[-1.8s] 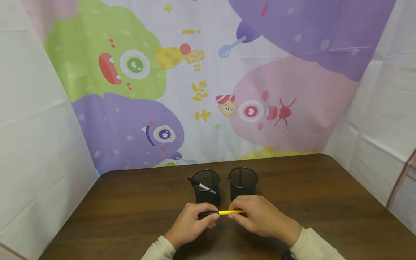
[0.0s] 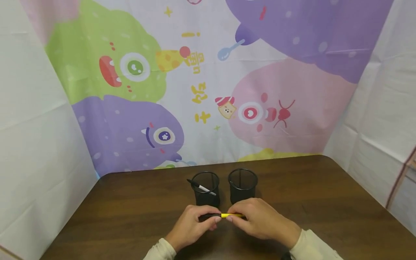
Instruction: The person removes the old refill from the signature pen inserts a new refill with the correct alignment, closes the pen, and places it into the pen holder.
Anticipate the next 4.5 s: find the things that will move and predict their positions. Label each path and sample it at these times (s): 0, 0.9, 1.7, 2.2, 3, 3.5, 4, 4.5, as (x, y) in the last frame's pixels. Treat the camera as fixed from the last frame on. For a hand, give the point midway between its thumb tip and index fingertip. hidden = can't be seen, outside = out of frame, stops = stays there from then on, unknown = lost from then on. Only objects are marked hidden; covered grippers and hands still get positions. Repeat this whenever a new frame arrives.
black pen grip section: (211, 215) (212, 213) (209, 215) (208, 215) (207, 215) (205, 213) stops
yellow pen barrel: (233, 215) (234, 213) (233, 212) (234, 213) (237, 209) (238, 208) stops
left hand: (219, 213) (218, 210) (217, 211) (217, 212) (216, 211) (214, 209) stops
right hand: (224, 214) (225, 212) (224, 211) (226, 212) (230, 208) (232, 206) (234, 205) (235, 204)

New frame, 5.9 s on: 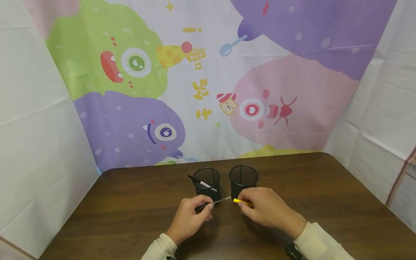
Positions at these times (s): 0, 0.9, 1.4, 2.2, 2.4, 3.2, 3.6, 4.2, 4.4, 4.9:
yellow pen barrel: (242, 202) (243, 203) (245, 205) (246, 208) (246, 208) (247, 209) stops
right hand: (236, 200) (243, 204) (244, 204) (245, 207) (244, 207) (246, 207) (246, 208) (243, 203) (242, 201) (241, 199)

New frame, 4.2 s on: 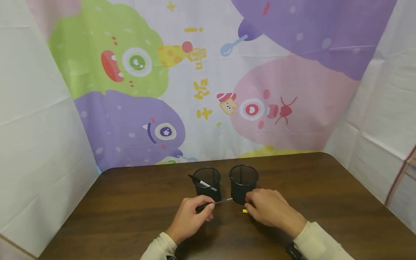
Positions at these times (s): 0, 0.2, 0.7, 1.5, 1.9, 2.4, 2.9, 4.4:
right hand: (243, 203) (241, 200) (241, 199) (240, 198) (237, 198) (233, 199) (230, 201) (233, 203)

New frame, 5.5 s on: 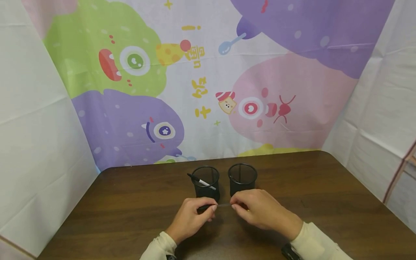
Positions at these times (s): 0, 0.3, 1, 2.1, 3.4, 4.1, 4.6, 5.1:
right hand: (229, 202) (230, 203) (233, 201) (236, 202) (238, 199) (239, 197) (239, 199) (237, 200)

